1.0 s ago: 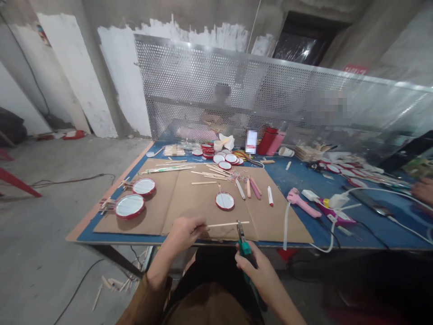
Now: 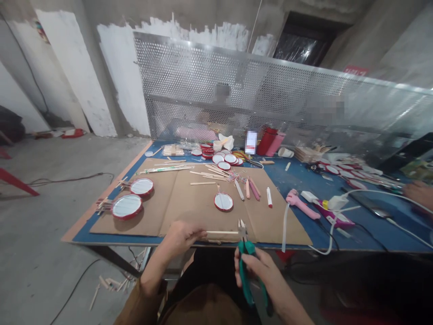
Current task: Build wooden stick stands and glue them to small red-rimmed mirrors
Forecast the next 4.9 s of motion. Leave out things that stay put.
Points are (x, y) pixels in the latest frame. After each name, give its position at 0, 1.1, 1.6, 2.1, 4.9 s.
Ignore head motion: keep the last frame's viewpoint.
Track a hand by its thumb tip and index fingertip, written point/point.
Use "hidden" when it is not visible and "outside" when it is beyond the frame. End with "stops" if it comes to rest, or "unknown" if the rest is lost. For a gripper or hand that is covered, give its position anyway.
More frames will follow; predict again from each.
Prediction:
thin wooden stick: (222, 233) (200, 194) (204, 203) (204, 200) hidden
green-handled cutting pliers: (247, 253) (259, 200) (255, 172) (258, 178) hidden
left hand: (203, 231)/(202, 236) (184, 203)/(189, 203) (186, 204)/(192, 205) (183, 205)/(191, 206) unknown
right hand: (239, 251)/(235, 253) (251, 199)/(256, 199) (253, 174)/(258, 172) (247, 167)/(252, 167) (194, 147)/(196, 145)

